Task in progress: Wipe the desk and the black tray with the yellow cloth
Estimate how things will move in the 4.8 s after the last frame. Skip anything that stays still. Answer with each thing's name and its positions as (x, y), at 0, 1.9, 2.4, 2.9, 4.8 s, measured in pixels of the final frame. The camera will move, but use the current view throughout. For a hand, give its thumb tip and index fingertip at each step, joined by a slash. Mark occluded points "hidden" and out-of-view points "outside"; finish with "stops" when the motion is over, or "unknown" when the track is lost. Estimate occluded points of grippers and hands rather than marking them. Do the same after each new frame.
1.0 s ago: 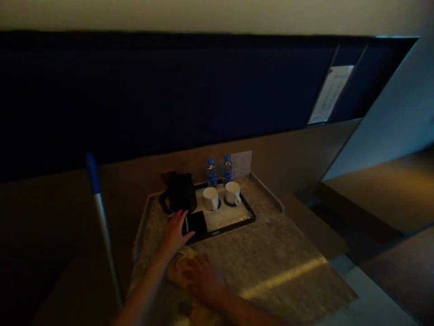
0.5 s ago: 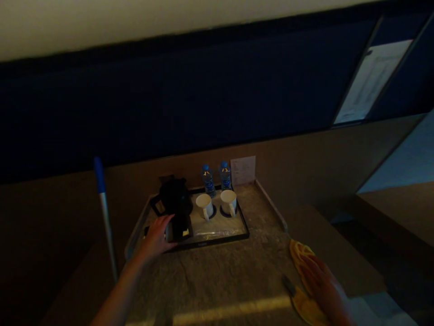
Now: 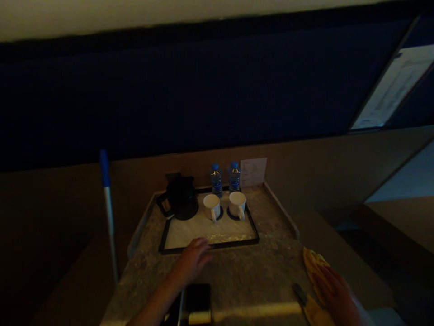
yellow cloth: (317, 281) (236, 235) (197, 246) (251, 249) hidden
right hand: (321, 283)/(310, 274) (224, 232)/(226, 235) (182, 244)/(183, 245) (239, 234)/(242, 240) unknown

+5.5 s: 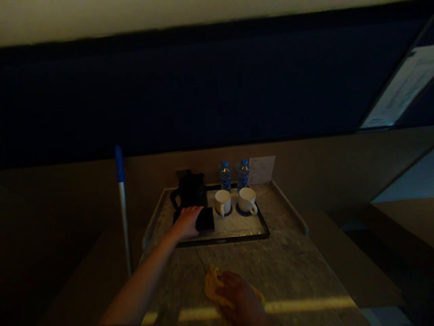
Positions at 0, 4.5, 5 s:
yellow cloth: (222, 287) (318, 260) (364, 283)
right hand: (224, 311)/(217, 292) (322, 267)/(313, 259) (349, 289)/(341, 281)

